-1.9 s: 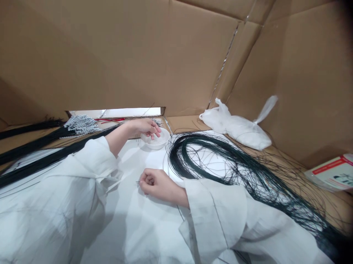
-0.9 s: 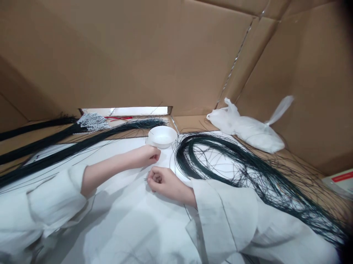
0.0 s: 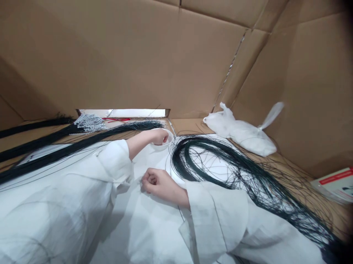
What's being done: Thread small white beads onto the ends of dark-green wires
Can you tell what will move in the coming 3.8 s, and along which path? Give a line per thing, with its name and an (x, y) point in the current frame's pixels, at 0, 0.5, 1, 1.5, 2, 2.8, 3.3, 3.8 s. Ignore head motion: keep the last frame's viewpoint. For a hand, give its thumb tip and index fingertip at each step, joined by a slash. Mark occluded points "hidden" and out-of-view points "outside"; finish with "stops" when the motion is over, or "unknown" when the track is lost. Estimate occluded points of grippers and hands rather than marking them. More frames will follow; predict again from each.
left hand: (160, 144)/(165, 144) (158, 141)/(161, 143) (158, 136)/(163, 138) (162, 134)/(162, 134) (162, 133)/(161, 132) (145, 156)/(145, 159) (147, 153)/(146, 156) (160, 141)/(162, 140)

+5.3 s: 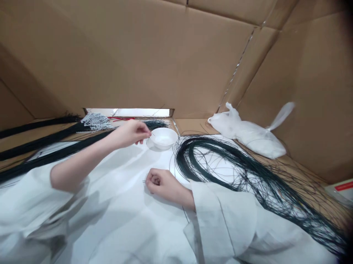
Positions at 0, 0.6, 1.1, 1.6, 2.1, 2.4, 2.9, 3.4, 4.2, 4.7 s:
small bunch of dark-green wires: (145, 181) (146, 181) (145, 182) (143, 188) stops
small white bead: hidden hidden (130, 137) (139, 183) (141, 186) stops
left hand: (151, 136)/(150, 138) (140, 156)/(141, 158) (131, 143)/(132, 142) (136, 182)/(140, 185) (138, 184)/(142, 185) (139, 186)/(143, 187) (141, 185)/(143, 189) stops
right hand: (151, 183)/(149, 187) (150, 183)/(149, 185) (149, 183)/(147, 186) (147, 191)/(147, 193) (147, 191)/(143, 195) stops

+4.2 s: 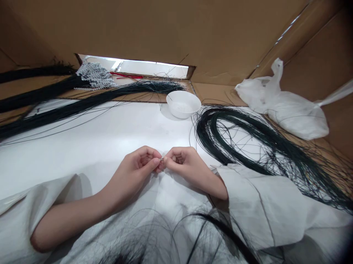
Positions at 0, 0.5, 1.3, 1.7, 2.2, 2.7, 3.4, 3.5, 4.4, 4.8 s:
left hand: (162, 159)/(163, 161) (161, 159)/(162, 161) (161, 159)/(163, 161) (160, 159)/(162, 161) (162, 159)/(163, 161) (161, 159)/(164, 162) (162, 158)/(165, 160) (162, 158)/(165, 160) (162, 158)/(159, 153) (161, 157)/(158, 155)

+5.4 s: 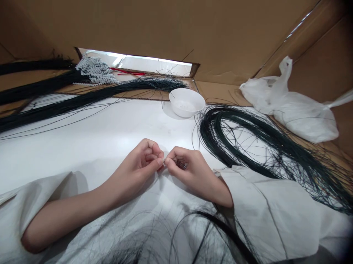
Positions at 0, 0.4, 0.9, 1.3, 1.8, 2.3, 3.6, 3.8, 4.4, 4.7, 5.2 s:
left hand: (165, 158)/(161, 156) (165, 158)/(155, 159) (164, 158)/(152, 160) (164, 158)/(156, 159) (166, 159)/(167, 160) (166, 159)/(168, 160) (160, 163)/(163, 164) (159, 163)/(163, 164) (162, 163)/(164, 164) (159, 162)/(161, 163) (162, 162)/(165, 164)
right hand: (167, 162)/(169, 169) (168, 162)/(169, 171) (168, 160)/(170, 170) (168, 161)/(172, 170) (169, 162)/(172, 170) (170, 163)/(171, 170) (166, 162)/(168, 171) (165, 162)/(166, 171) (162, 161)/(166, 166) (164, 164)/(167, 166) (164, 163)/(165, 163)

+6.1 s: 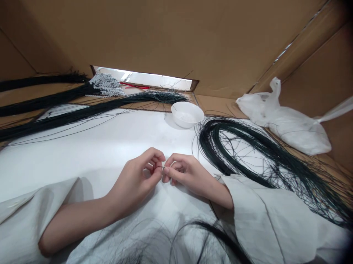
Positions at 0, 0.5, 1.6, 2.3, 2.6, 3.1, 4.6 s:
small bunch of dark-green wires: (163, 169) (163, 169) (165, 161) (165, 161) (166, 161) (169, 161) (169, 161)
small white bead: hidden hidden hidden (155, 140) (162, 156) (167, 160) (168, 160)
left hand: (161, 167)/(165, 165) (161, 165)/(166, 163) (147, 135)/(150, 132) (153, 140)/(155, 140) (162, 156)/(164, 156) (166, 160)/(169, 160) (168, 160)/(170, 160)
right hand: (164, 169)/(166, 172) (165, 169)/(166, 172) (167, 164)/(168, 167) (167, 164)/(166, 167) (170, 165)/(169, 168) stops

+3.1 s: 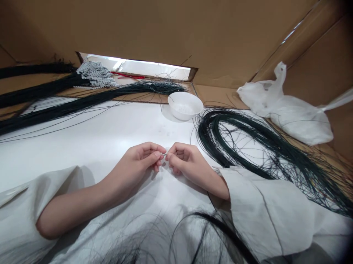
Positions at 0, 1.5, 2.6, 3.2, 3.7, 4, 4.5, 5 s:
left hand: (163, 154)/(167, 154) (165, 154)/(168, 154) (160, 155)/(160, 155) (155, 156)/(158, 155) (158, 154)/(165, 149) (149, 134)/(154, 125) (152, 128)/(153, 129) (162, 154)/(166, 153)
right hand: (169, 159)/(169, 163) (168, 160)/(169, 163) (164, 157)/(164, 156) (170, 161)/(166, 158) (165, 158)/(166, 160) (167, 155)/(166, 155) (165, 153)/(167, 158) (171, 160)/(170, 161)

